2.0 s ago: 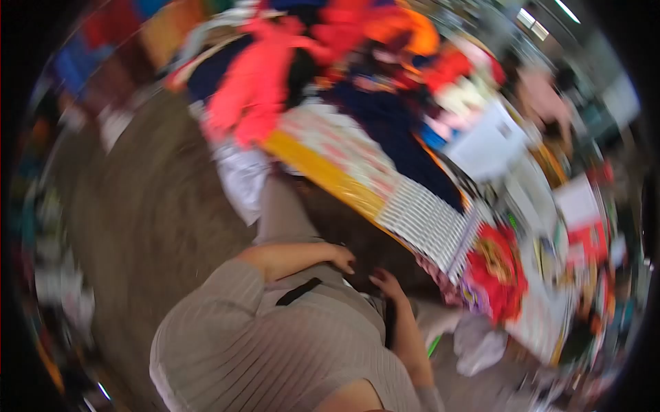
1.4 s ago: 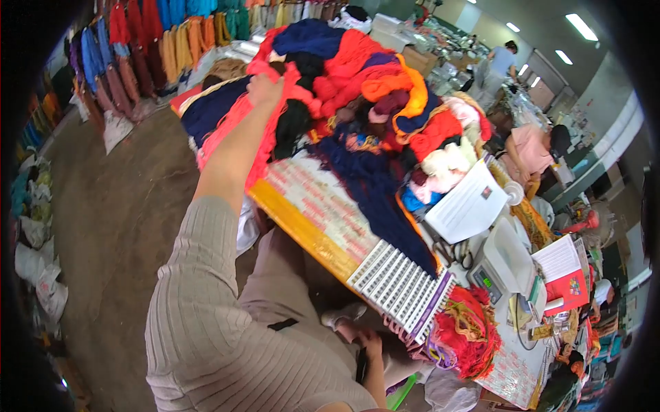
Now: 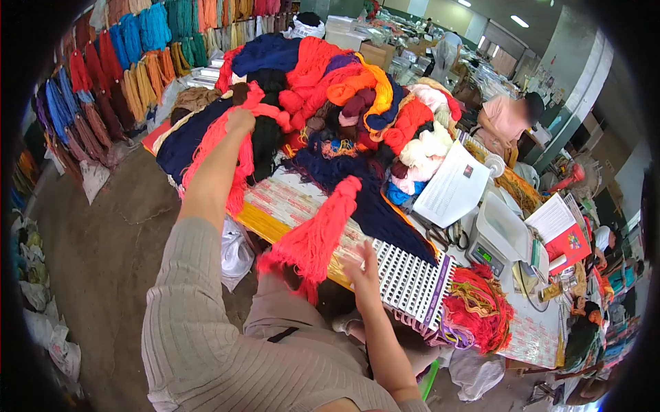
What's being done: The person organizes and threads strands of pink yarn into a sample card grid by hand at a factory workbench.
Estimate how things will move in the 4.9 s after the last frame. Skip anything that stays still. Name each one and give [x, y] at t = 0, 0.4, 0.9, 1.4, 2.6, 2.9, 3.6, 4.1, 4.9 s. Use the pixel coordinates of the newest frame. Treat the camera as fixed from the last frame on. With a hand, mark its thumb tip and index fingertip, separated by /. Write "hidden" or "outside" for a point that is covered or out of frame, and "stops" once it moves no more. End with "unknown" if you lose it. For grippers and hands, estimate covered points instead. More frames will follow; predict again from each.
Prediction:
coral pink yarn skein: [316, 235] [316, 235] [316, 235] [316, 235] [316, 235] [316, 235] [333, 244] [330, 290] [316, 306]
coral pink yarn skein: [229, 154] [241, 166] [364, 364] [435, 403] [420, 375] stops
left hand: [251, 115]/[248, 113] [249, 113]/[254, 99] [355, 392]/[386, 390] [396, 375]/[406, 373] [363, 307]/[368, 307] [337, 206]/[339, 202] [342, 235]/[340, 224] [345, 276]/[353, 262] [340, 276]/[346, 304]
right hand: [350, 262]/[370, 240] [355, 280]/[353, 263] [395, 353]/[396, 330] outside/[463, 406] [408, 390]/[414, 378] outside [355, 246]/[364, 222] [358, 288]/[365, 267] [344, 315]/[349, 300]

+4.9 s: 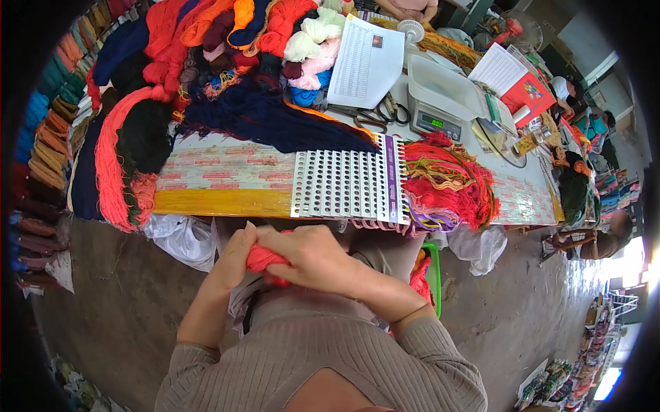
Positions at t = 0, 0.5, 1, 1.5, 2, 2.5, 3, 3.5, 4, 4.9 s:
coral pink yarn skein: [266, 255] [135, 106] [152, 128] [156, 128] [217, 175] [236, 182] [235, 183] stops
right hand: [274, 265]/[270, 246] [299, 247]/[297, 213] [304, 245]/[299, 215] [306, 241]/[302, 214] [309, 202]/[307, 194] [300, 202]/[299, 201] [301, 204]/[302, 206] [316, 199]/[310, 206] [319, 198]/[312, 205] [352, 177]/[343, 184]

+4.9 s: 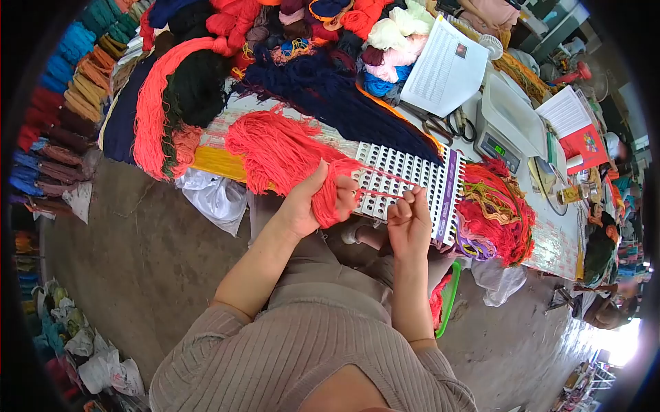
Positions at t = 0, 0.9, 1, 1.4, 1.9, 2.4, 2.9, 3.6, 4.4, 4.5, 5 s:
coral pink yarn skein: [287, 160] [288, 160] [288, 160] [285, 160] [289, 162] [281, 156] [267, 138] [223, 113] [267, 138] [269, 136] [283, 139]
thin bunch of pink yarn strands: hidden hidden hidden hidden hidden hidden [423, 144] [470, 190] [429, 176] [432, 177] [434, 180]
left hand: [323, 164]/[355, 190] [343, 173]/[363, 178] [340, 171]/[361, 175] [328, 167]/[353, 185] [352, 186]/[372, 192] [334, 162]/[348, 174] [192, 80]/[186, 90] [248, 77]/[260, 76] [347, 139]/[355, 145] [352, 141]/[357, 145] [371, 147]/[375, 137]
right hand: [421, 190]/[410, 195] [377, 203]/[369, 207] [378, 204]/[369, 209] [391, 204]/[379, 212] [356, 202]/[358, 202] [361, 212]/[358, 216] [561, 197]/[557, 197] [477, 153]/[475, 144] [374, 145]/[374, 143] [376, 141]/[373, 141] [377, 129]/[370, 130]

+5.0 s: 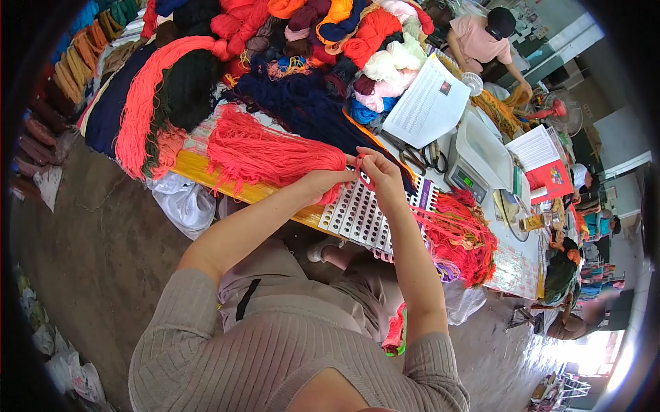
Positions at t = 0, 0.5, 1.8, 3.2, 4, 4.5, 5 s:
coral pink yarn skein: [273, 157] [279, 158] [268, 161] [279, 158] [252, 143] [257, 150] [273, 157]
thin bunch of pink yarn strands: [412, 209] [406, 204] [399, 208] [393, 207] [324, 163] [317, 158] [310, 152]
left hand: [357, 174]/[361, 165] [355, 178]/[361, 176] [344, 174]/[343, 177] [340, 160]/[345, 160] [304, 130]/[296, 106] [307, 144]/[304, 113] [331, 162]/[338, 146]
right hand: [366, 158]/[358, 158] [351, 164]/[357, 163] [355, 170]/[356, 172] [355, 169]/[357, 163] [358, 172]/[363, 175] [339, 178]/[353, 168] [343, 176]/[355, 166]

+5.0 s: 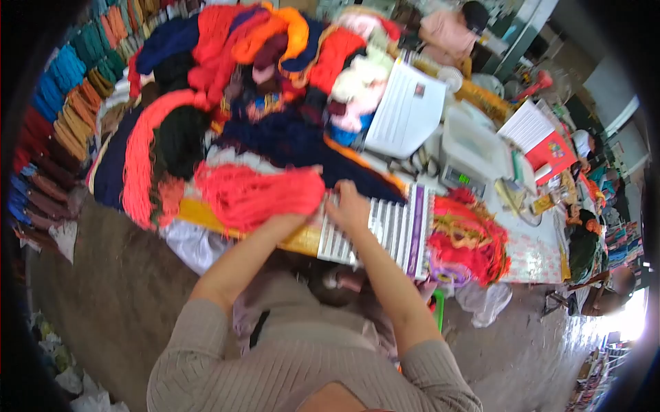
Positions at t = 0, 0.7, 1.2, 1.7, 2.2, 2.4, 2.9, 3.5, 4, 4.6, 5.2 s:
coral pink yarn skein: [263, 194] [239, 193] [241, 195] [240, 195] [236, 195] [236, 195] [238, 194] [251, 210] [254, 208] stops
left hand: [317, 188]/[321, 172] [213, 153]/[219, 147] [216, 178]/[223, 173] [218, 177]/[223, 173] [216, 177]/[223, 174] [216, 177]/[223, 173] [213, 175]/[224, 174] [310, 209]/[332, 206] [296, 202]/[314, 202] [296, 201]/[312, 204] [307, 207]/[333, 209]
right hand: [329, 200]/[340, 188] [374, 291]/[365, 286] [432, 306]/[433, 307] [354, 287]/[357, 276] [268, 267]/[269, 265] [267, 299]/[268, 297] [274, 323]/[276, 316] [318, 226]/[318, 224] [344, 228]/[339, 234] [330, 239]/[324, 245] [326, 228]/[322, 229]

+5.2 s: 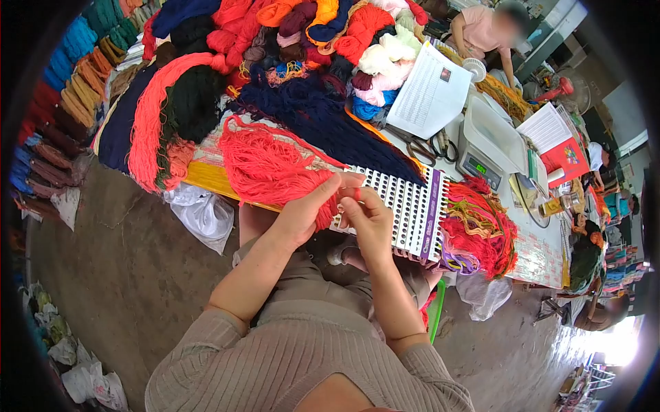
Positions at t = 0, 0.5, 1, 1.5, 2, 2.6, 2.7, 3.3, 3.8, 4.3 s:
left hand: [333, 173]/[358, 177] [336, 177]/[363, 180] [335, 176]/[362, 182] [333, 177]/[360, 183] [323, 168]/[344, 172] [320, 168]/[345, 175] [320, 167]/[343, 174] [315, 165]/[338, 170] stops
right hand: [349, 197]/[344, 199] [354, 197]/[349, 200] [362, 196]/[353, 199] [359, 195]/[349, 198] [367, 195]/[356, 199] [371, 193]/[362, 200] [372, 193]/[362, 200] [370, 193]/[360, 203] [364, 196]/[354, 203] [363, 197]/[354, 207]

